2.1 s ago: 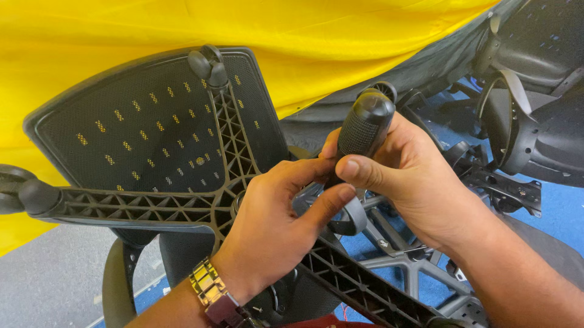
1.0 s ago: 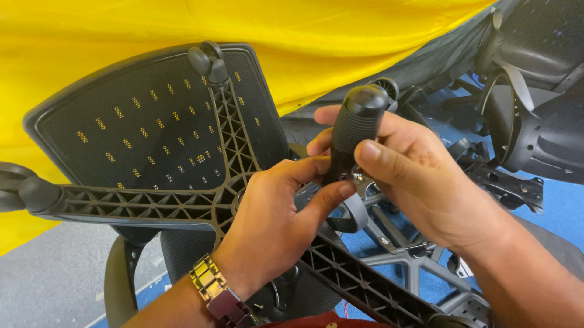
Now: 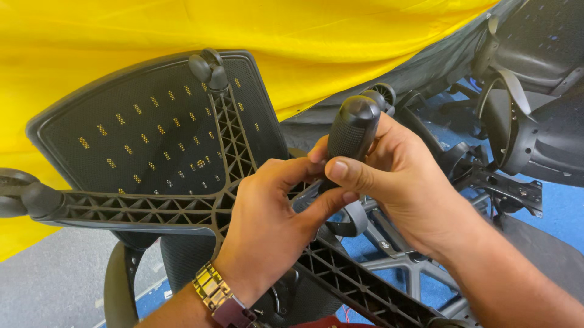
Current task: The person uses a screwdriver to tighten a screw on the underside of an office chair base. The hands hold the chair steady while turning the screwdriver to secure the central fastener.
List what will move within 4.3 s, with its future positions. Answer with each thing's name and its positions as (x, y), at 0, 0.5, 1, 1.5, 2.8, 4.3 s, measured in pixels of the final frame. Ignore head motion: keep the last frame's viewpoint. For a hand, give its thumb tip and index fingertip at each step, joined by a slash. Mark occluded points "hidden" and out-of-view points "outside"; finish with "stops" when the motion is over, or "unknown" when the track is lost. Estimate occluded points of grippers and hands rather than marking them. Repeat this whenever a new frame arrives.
left hand: (348, 196)/(334, 171) (349, 193)/(335, 165) (352, 195)/(338, 173) (347, 191)/(337, 164) (356, 211)/(333, 168) (349, 198)/(345, 179)
right hand: (333, 164)/(328, 145) (340, 159)/(337, 141) (344, 148)/(326, 133) (352, 141)/(333, 129) (333, 174)/(335, 145) (355, 155)/(324, 140)

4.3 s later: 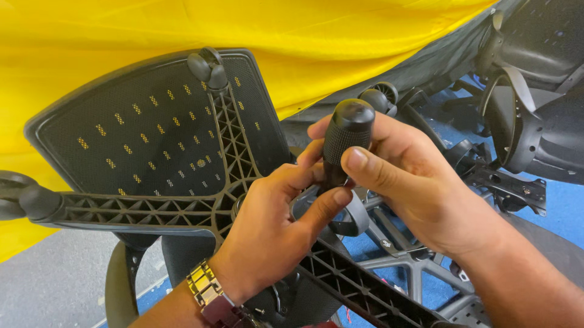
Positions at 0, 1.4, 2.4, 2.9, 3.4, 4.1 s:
black-handled screwdriver: (342, 157) (331, 158) (332, 155) (331, 153) (324, 157) (322, 156)
left hand: (348, 199)/(344, 179) (343, 200)/(333, 175) (345, 204)/(321, 174) (344, 206)/(319, 171) (347, 208)/(322, 174) (339, 192)/(328, 179)
right hand: (353, 155)/(322, 139) (349, 146)/(309, 127) (346, 151)/(314, 130) (343, 148)/(308, 126) (340, 139)/(307, 134) (339, 135)/(308, 119)

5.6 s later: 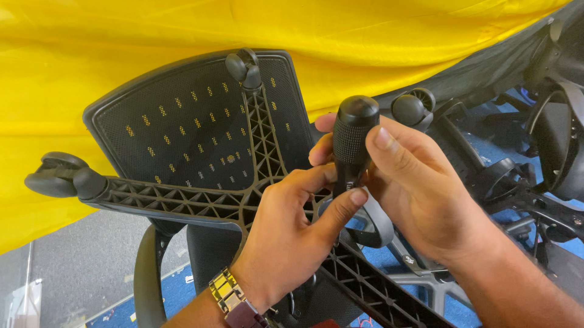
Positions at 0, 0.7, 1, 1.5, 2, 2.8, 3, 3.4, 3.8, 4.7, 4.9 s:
left hand: (366, 196)/(360, 173) (367, 201)/(356, 186) (371, 204)/(357, 181) (376, 200)/(359, 177) (370, 205)/(353, 188) (360, 192)/(362, 175) (367, 199)/(359, 185) (358, 194)/(357, 178) (359, 194)/(353, 179) (357, 203)/(353, 181) (375, 207)/(358, 177)
right hand: (386, 130)/(330, 130) (359, 150)/(338, 134) (370, 140)/(334, 131) (369, 142)/(338, 136) (367, 142)/(334, 138) (397, 126)/(333, 123) (381, 132)/(336, 132) (397, 122)/(333, 125) (402, 121)/(332, 123) (393, 138)/(333, 127) (377, 131)/(328, 135)

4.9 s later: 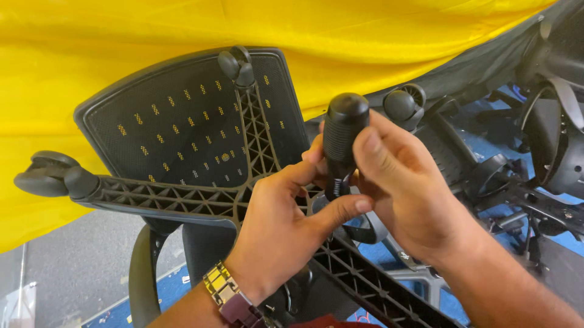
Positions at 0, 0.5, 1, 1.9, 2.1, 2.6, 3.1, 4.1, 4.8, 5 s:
black-handled screwdriver: (340, 156) (351, 156) (348, 159) (342, 159) (339, 163) (342, 161) (347, 157) (340, 157) (352, 153) (352, 153)
left hand: (368, 203)/(351, 174) (363, 203)/(350, 184) (360, 200)/(353, 182) (354, 201)/(351, 183) (359, 206)/(349, 190) (361, 200)/(352, 183) (360, 199)/(346, 181) (350, 196)/(346, 185) (362, 193)/(348, 173) (350, 196)/(342, 187)
right hand: (368, 127)/(322, 131) (360, 142)/(332, 131) (380, 132)/(333, 123) (396, 129)/(329, 133) (367, 130)/(317, 146) (364, 144)/(326, 145) (357, 142)/(331, 140) (391, 121)/(324, 125) (371, 130)/(339, 136) (360, 144)/(336, 129)

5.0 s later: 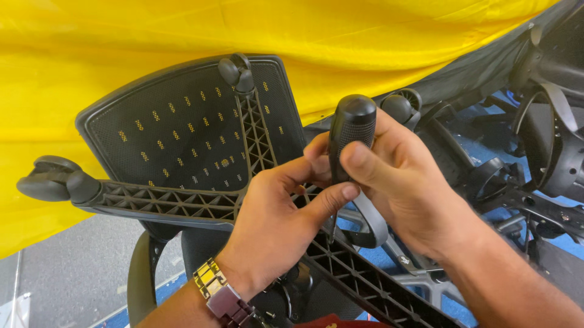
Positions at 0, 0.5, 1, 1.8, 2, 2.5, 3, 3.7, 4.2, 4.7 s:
black-handled screwdriver: (346, 157) (352, 148) (335, 113) (325, 132) (319, 142) (302, 146) (308, 142) (316, 145) (307, 137) (313, 139)
left hand: (346, 199)/(338, 190) (344, 186)/(342, 168) (329, 162)/(327, 144) (317, 169)/(313, 154) (326, 181)/(308, 160) (317, 180)/(302, 165) (317, 169)/(308, 149) (329, 171)/(312, 154) (317, 163)/(314, 149) (329, 172)/(312, 154)
right hand: (352, 147)/(330, 133) (359, 128)/(333, 121) (356, 81)/(315, 77) (344, 110)/(308, 90) (326, 130)/(298, 110) (301, 139)/(287, 104) (304, 133)/(291, 109) (323, 139)/(303, 105) (307, 138)/(294, 107) (300, 135)/(302, 114)

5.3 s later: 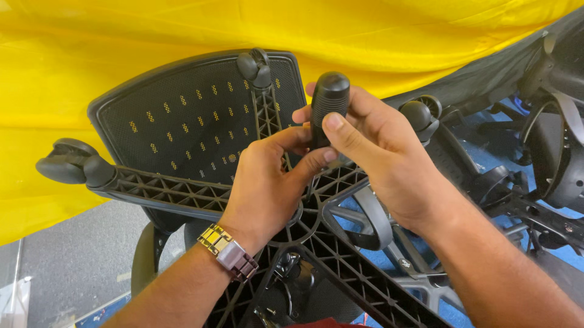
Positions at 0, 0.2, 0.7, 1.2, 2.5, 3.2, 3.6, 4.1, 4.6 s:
right hand: (335, 125)/(318, 101) (321, 123)/(316, 105) (325, 123)/(324, 105) (333, 123)/(319, 101) (331, 122)/(316, 105) (319, 125)/(318, 109) (322, 121)/(317, 104) (318, 124)/(316, 108) (329, 131)/(314, 113)

